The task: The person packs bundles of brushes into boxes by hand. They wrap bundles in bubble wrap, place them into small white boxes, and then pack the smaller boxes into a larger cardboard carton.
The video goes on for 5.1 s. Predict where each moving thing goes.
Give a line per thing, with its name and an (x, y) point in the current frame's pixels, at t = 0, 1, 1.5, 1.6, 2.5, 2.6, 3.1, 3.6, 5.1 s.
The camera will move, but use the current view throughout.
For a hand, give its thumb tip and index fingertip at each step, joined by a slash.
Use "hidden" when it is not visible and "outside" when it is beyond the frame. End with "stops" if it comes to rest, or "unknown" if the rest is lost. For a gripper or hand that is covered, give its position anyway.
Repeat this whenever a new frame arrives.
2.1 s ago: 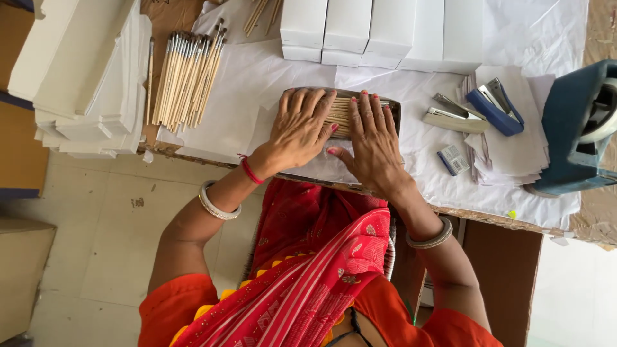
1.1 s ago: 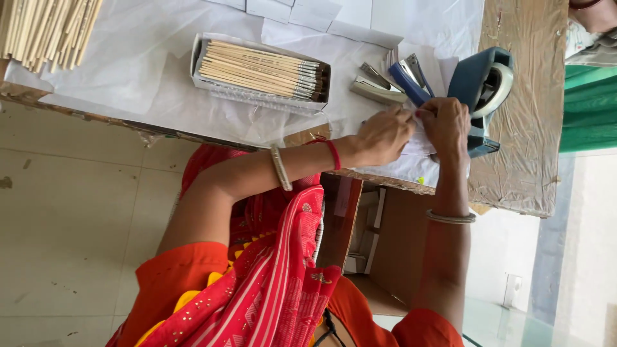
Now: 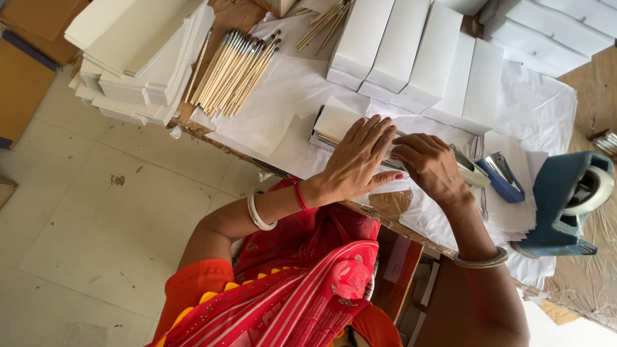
white box of brushes: (357, 143) (367, 148) (377, 169) (375, 160) (370, 160) (370, 160) (368, 195) (367, 165) (381, 158)
white paper slip: (347, 125) (362, 139) (371, 163) (371, 151) (365, 154) (365, 156) (364, 188) (365, 157) hidden
bubble wrap sheet: hidden (359, 164) (366, 191) (366, 183) (356, 184) (355, 184) (359, 220) (354, 197) (376, 156)
left hand: (401, 177)/(391, 126) (314, 148)/(339, 115) (316, 167)/(346, 137) (320, 155)/(348, 126) (325, 179)/(344, 134) (327, 180)/(345, 139) (320, 192)/(341, 169) (330, 172)/(346, 145) (372, 167)/(357, 139)
right hand: (396, 154)/(392, 150) (401, 182)/(399, 140) (414, 214)/(413, 169) (410, 199)/(410, 156) (412, 200)/(397, 166) (406, 197)/(396, 168) (409, 227)/(405, 200) (405, 197)/(397, 168) (396, 169)/(399, 163)

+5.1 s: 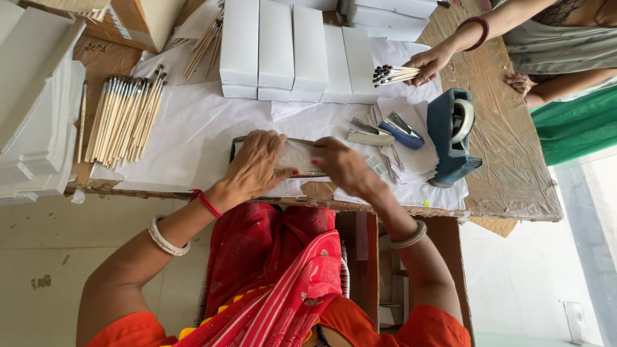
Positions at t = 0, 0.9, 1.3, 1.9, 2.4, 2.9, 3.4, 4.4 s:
white box of brushes: (287, 157) (294, 160) (292, 162) (285, 166) (288, 166) (266, 160) (253, 167) hidden
bubble wrap sheet: (297, 157) (302, 160) (301, 161) hidden hidden (268, 161) (260, 166) hidden
bunch of wooden brushes: (397, 74) (286, 95) (277, 96) (189, 103) (140, 123) stops
open brown cardboard carton: (405, 275) (405, 275) (405, 275) (405, 275) (405, 275) (405, 275) (405, 275) (448, 246)
left hand: (295, 168)/(275, 147) (295, 183)/(299, 137) (293, 187)/(295, 139) (294, 175)/(284, 148) (285, 177)/(279, 140) (257, 188)/(274, 141) (242, 187)/(260, 149) unknown
right hand: (317, 161)/(317, 155) (270, 96)/(269, 100) (262, 104)/(255, 105) (176, 97)/(173, 95) (181, 106)/(186, 76) (282, 182)/(292, 145) (428, 242)/(438, 242) (391, 288)/(394, 286)

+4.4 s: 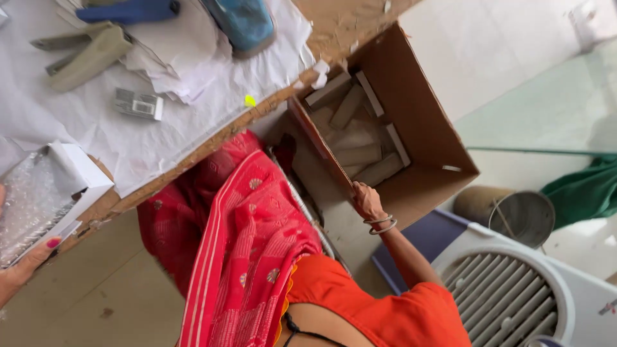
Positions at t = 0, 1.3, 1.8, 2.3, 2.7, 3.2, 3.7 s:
white box of brushes: hidden hidden (9, 235) (45, 249) outside (3, 276) (4, 271)
white box lid: hidden hidden (378, 194) (35, 205) outside outside outside
open brown cardboard carton: (381, 130) (359, 157) stops
right hand: (353, 194)/(355, 189) (354, 185)/(354, 182) (394, 190)/(392, 187) (77, 161)/(77, 155) (53, 269)/outside (45, 254)/outside outside

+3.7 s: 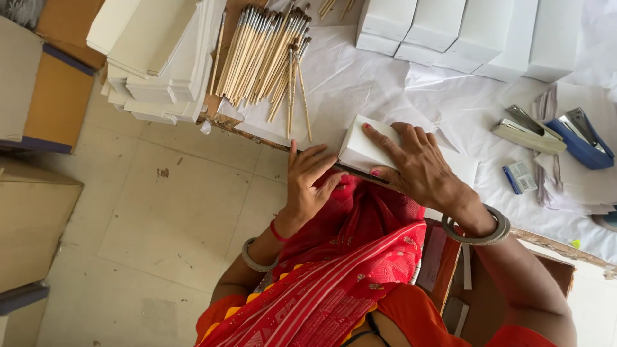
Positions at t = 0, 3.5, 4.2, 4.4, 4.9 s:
white box of brushes: (395, 176) (398, 166) (395, 172) (391, 164) (387, 147)
white box lid: (400, 159) (400, 161) (396, 167) (391, 160) (387, 144)
left hand: (338, 165)/(336, 155) (403, 192)/(417, 139) (402, 199)/(417, 138) (384, 198)/(412, 134) (374, 169)/(385, 131)
right hand: (371, 171)/(366, 127) outside/(432, 344) outside outside (392, 165)/(408, 129)

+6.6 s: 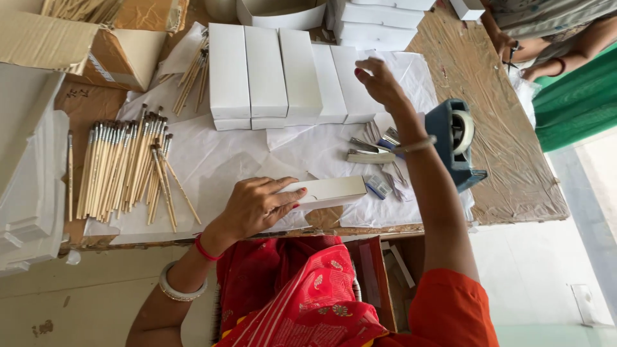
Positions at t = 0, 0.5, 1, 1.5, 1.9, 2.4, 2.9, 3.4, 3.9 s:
white box of brushes: (313, 196) (321, 190) (315, 188) (317, 194) (314, 202) (299, 198) (315, 171) (316, 165) (318, 173)
white box lid: (313, 191) (320, 185) (314, 183) (316, 189) (312, 197) (300, 190) (316, 161) (317, 155) (318, 163)
left hand: (296, 205)/(304, 192) (297, 194)/(305, 185) (293, 194)/(299, 184) (289, 200)/(294, 194) (283, 206)/(298, 196) (262, 218)/(281, 188) (317, 163)/(319, 156) (317, 157)/(314, 151) (320, 171)/(325, 153)
right hand: (359, 72)/(362, 62) (488, 163)/(479, 159) (468, 170)/(464, 172) (413, 218)/(389, 222) (337, 202)/(298, 209) (363, 205)/(366, 182) (424, 196)/(422, 186) (488, 150)/(480, 152) (487, 179)/(484, 178)

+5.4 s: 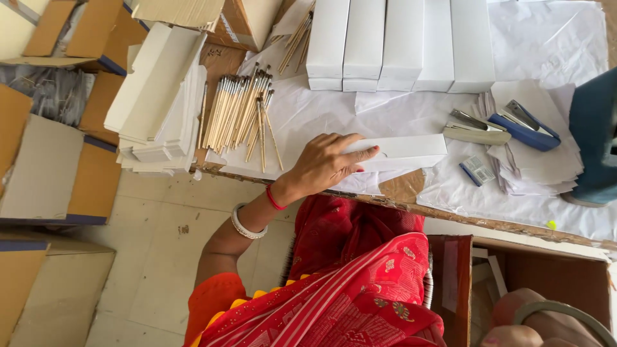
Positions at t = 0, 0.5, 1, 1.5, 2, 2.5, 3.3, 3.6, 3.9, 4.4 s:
white box of brushes: (390, 155) (398, 162) (410, 158) (403, 161) (390, 162) (403, 153) (382, 150) (373, 124) (390, 124) (386, 126)
white box lid: (390, 149) (398, 156) (409, 152) (403, 155) (389, 155) (403, 147) (382, 143) (373, 116) (391, 113) (387, 115)
left hand: (361, 171)/(377, 150) (368, 169)/(377, 160) (375, 162)/(381, 158) (375, 162)/(376, 156) (362, 160)/(361, 157) (368, 159)/(371, 148) (338, 172)/(338, 121) (373, 145)/(381, 127) (396, 120)/(391, 113) (389, 119)/(382, 105)

